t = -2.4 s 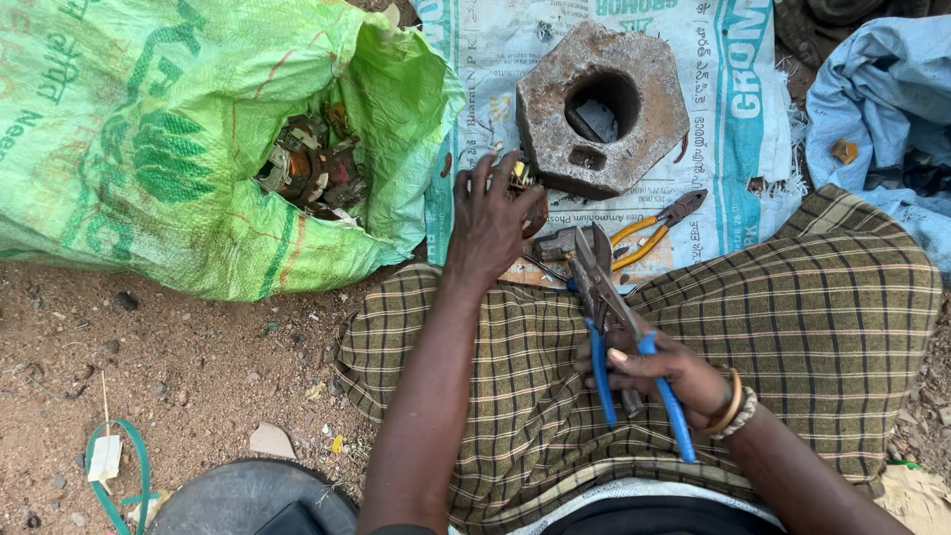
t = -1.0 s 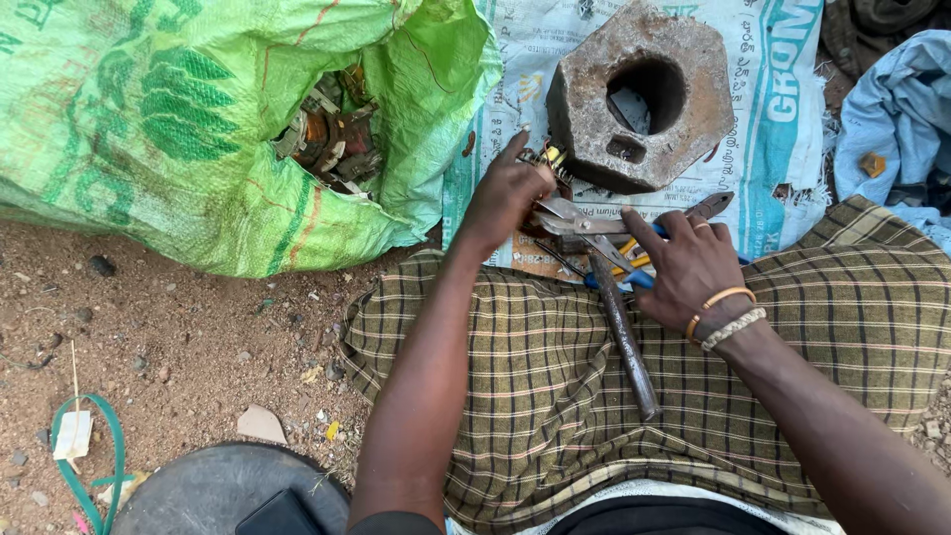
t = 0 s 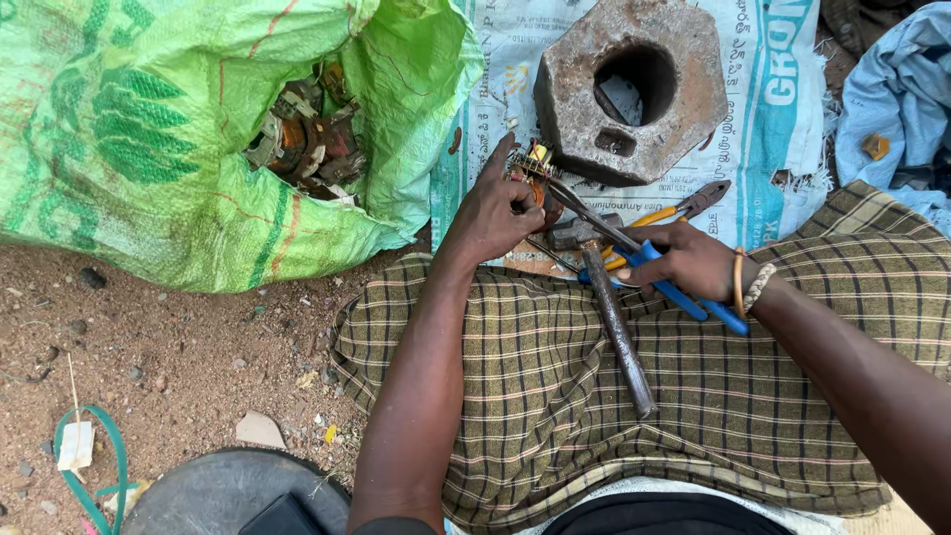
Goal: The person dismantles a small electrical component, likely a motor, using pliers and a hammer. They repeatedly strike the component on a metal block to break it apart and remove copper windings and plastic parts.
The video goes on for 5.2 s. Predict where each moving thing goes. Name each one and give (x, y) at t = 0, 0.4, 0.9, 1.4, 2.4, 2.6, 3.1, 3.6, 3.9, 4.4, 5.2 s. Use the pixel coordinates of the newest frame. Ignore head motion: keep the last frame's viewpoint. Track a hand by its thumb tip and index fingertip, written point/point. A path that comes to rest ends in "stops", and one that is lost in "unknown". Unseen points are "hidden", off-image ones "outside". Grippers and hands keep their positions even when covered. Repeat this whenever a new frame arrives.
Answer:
blue-handled metal snips: (621, 242) (620, 242) (660, 270) (623, 269) (578, 266) (569, 271) (631, 271) (571, 264) (555, 255) (588, 307) (692, 264)
small circuit board with yellow transformer: (533, 159) (534, 157) (542, 169) (546, 161) (542, 156) (542, 154) (515, 173) (516, 177) (508, 176) (533, 205) (563, 243)
left hand: (535, 218)/(525, 223) (532, 224)/(521, 226) (551, 196)/(536, 160) (527, 167)/(539, 183) (530, 170)/(541, 161) (528, 165)/(535, 153) (513, 154)/(505, 151) (514, 160)/(510, 146) (523, 167)/(519, 155) (505, 145)/(468, 103) (549, 240)/(532, 200)
right hand: (624, 282)/(616, 243) (619, 283)/(612, 238) (676, 316)/(640, 292) (638, 311)/(594, 284) (572, 304)/(558, 282) (563, 317)/(553, 300) (641, 331)/(611, 291) (587, 296)/(555, 277) (568, 283)/(537, 267) (592, 332)/(569, 329) (687, 301)/(646, 283)

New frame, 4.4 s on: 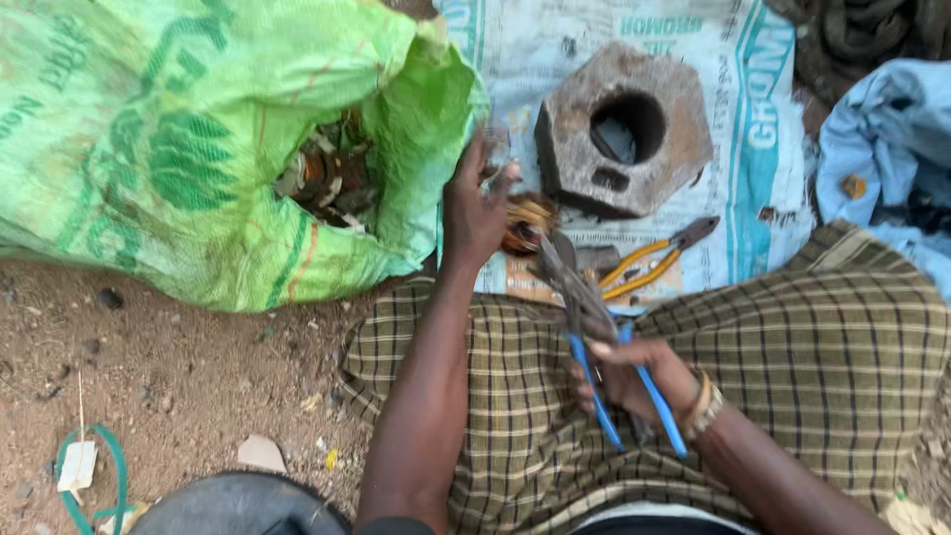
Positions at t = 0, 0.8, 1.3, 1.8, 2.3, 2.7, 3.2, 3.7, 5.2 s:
blue-handled metal snips: (591, 315) (688, 276) (679, 271) (679, 271) (655, 261) (702, 283) (611, 273) (624, 251) (637, 235)
copper-wound coil component: (528, 223) (539, 223) (525, 225) (524, 249) (528, 248) (524, 235) (523, 237) (537, 237) (540, 239)
small circuit board with yellow transformer: (538, 221) (566, 258) (566, 236) (566, 244) (548, 238) (519, 197) (521, 198) (538, 199) (534, 196)
left hand: (513, 166)/(479, 126) (553, 255)/(537, 217) (522, 229)/(520, 213) (517, 230)/(510, 228) (567, 260)/(532, 237) (540, 196)/(514, 201) (541, 200)/(520, 210) (563, 201)/(506, 219) (561, 198)/(523, 215)
right hand: (595, 342)/(572, 339) (684, 314)/(645, 297) (661, 320)/(722, 262) (555, 283)/(583, 218) (639, 304)/(665, 259) (714, 345)/(682, 278) (621, 341)/(572, 262) (668, 282)/(650, 227) (689, 258)/(652, 200)

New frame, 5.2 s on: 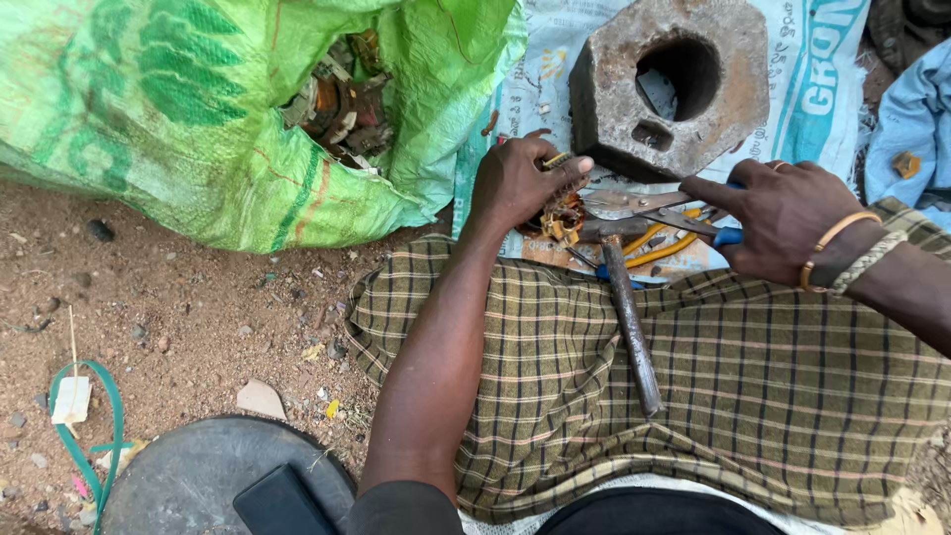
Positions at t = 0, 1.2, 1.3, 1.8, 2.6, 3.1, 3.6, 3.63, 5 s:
blue-handled metal snips: (676, 214) (644, 222) (648, 230) (681, 229) (675, 204) (704, 214) (699, 209) stops
copper-wound coil component: (559, 214) (557, 211) (551, 213) (560, 196) (584, 222) (578, 209) (580, 217) (581, 214) (564, 190)
small circuit board with yellow transformer: (556, 168) (556, 168) (548, 164) (540, 166) (561, 159) (549, 146) (565, 161) (565, 159) (507, 136)
left hand: (586, 171)/(542, 188) (585, 167)/(544, 184) (581, 160)/(547, 155) (566, 192)/(541, 147) (575, 177)/(554, 131) (570, 178)/(548, 123) (580, 195)/(566, 135) (580, 195)/(566, 134) (537, 154)/(508, 108)
right hand: (718, 244)/(684, 180) (683, 244)/(647, 192) (697, 253)/(641, 203) (643, 273)/(656, 218) (609, 232)/(627, 197) (723, 272)/(714, 197) (717, 248)/(707, 194) (711, 248)/(704, 196) (668, 246)/(695, 179)

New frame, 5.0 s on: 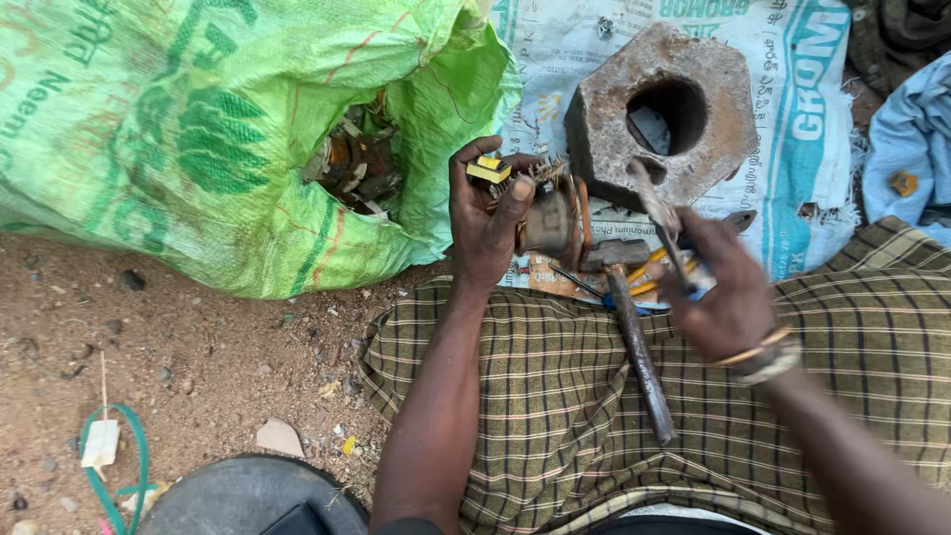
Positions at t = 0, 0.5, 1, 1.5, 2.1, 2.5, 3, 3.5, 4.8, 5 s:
blue-handled metal snips: (669, 238) (658, 214) (654, 230) (649, 242) (619, 273) (587, 285) (585, 287) (554, 272) (805, 274) (798, 184)
copper-wound coil component: (553, 220) (556, 250) (558, 259) (545, 253) (529, 238) (529, 238) (529, 238) (529, 238) (551, 233) (527, 237)
small circuit board with yellow transformer: (496, 172) (513, 181) (520, 184) (515, 186) (520, 179) (525, 181) (495, 182) (500, 183) (607, 26) (607, 26)
left hand: (524, 189)/(496, 145) (539, 204)/(519, 159) (529, 192)/(532, 168) (545, 201)/(524, 169) (550, 183)/(496, 146) (559, 195)/(518, 152) (486, 153)/(511, 153) (488, 160)/(511, 147) (572, 200)/(532, 148) (530, 276)/(499, 215)
right hand: (658, 268)/(680, 204) (722, 247)/(676, 183) (707, 256)/(673, 205) (700, 273)/(674, 220) (625, 301)/(597, 294) (597, 310)/(561, 312) (595, 314)/(552, 316) (560, 287)/(518, 297) (814, 293)/(761, 262) (786, 184)/(763, 185)

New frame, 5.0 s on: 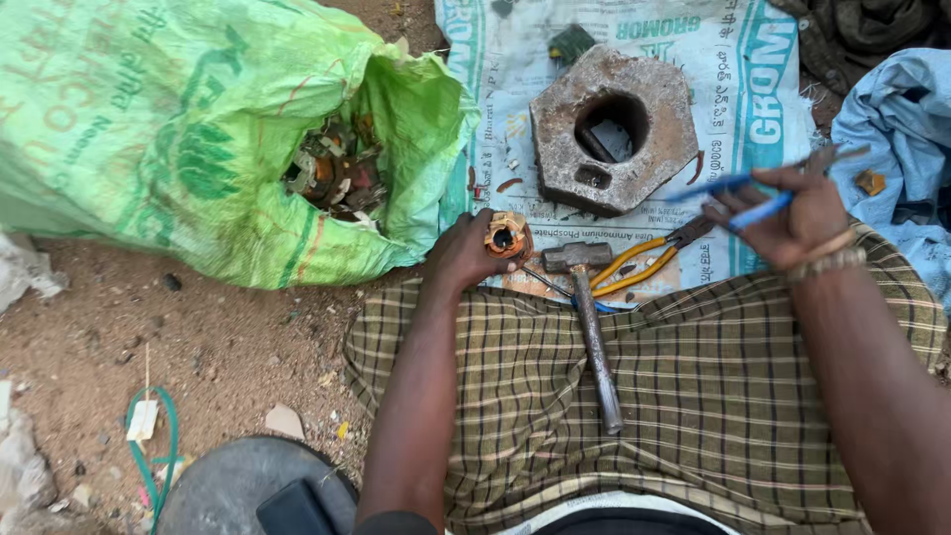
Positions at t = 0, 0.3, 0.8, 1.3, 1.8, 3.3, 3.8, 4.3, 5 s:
copper-wound coil component: (505, 238) (475, 221) (540, 176) (546, 170) (547, 162) (548, 161) (548, 152) (555, 141) (555, 153)
metal-handled hammer: (590, 321) (590, 321) (581, 319) (590, 311) (610, 308) (562, 328) (562, 328) (562, 328) (660, 318)
left hand: (512, 274)/(487, 219) (484, 246)/(461, 209) (537, 204)/(500, 144) (564, 208)/(524, 155) (565, 196)/(517, 136) (564, 185)/(520, 133) (564, 192)/(528, 141) (571, 182)/(535, 131) (566, 197)/(537, 133)
right hand: (767, 182)/(751, 184) (779, 189)/(785, 171) (575, 333)/(610, 309) (599, 315)/(595, 312) (608, 290)/(608, 275) (582, 269)/(576, 257) (565, 280)/(556, 268) (519, 126)/(514, 107) (643, 336)/(665, 317)

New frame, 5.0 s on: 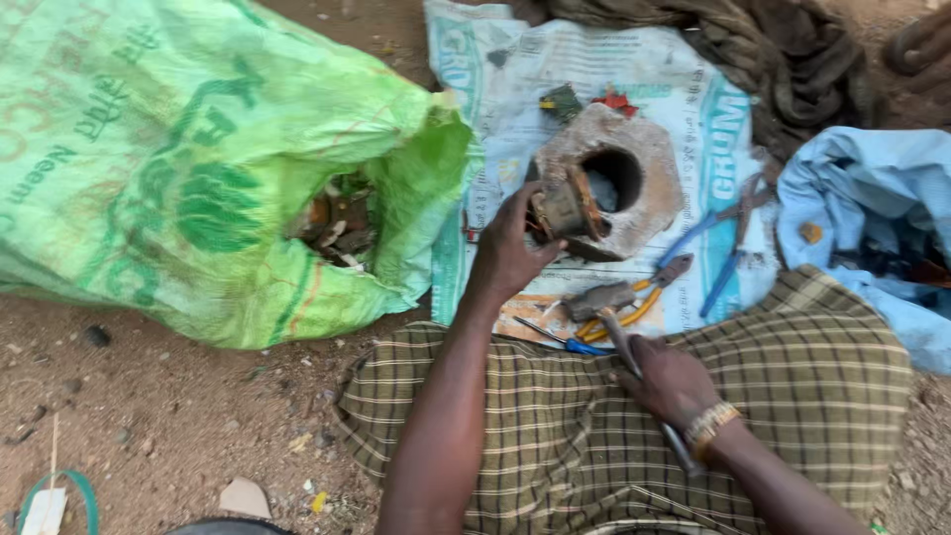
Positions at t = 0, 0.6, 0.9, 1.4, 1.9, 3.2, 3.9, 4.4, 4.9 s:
copper-wound coil component: (565, 207) (572, 204) (581, 202) (588, 214) (585, 209) (597, 202) (600, 211) (601, 213) (580, 225)
metal-handled hammer: (630, 357) (660, 354) (727, 248) (664, 231) (631, 243) (597, 365) (625, 363) stops
left hand: (566, 247)/(540, 186) (573, 238)/(540, 179) (575, 239)/(545, 179) (586, 246)/(550, 182) (588, 247)/(558, 186) (589, 223)/(568, 192) (546, 186)/(551, 185) (591, 222)/(570, 197) (565, 223)/(556, 208)
right hand: (625, 376)/(642, 357) (647, 363)/(647, 328) (682, 305)/(735, 232) (649, 274)/(678, 211) (633, 284)/(651, 221) (599, 360)/(605, 326) (612, 240)/(636, 196) (622, 308)/(609, 274) (752, 288)/(747, 268)

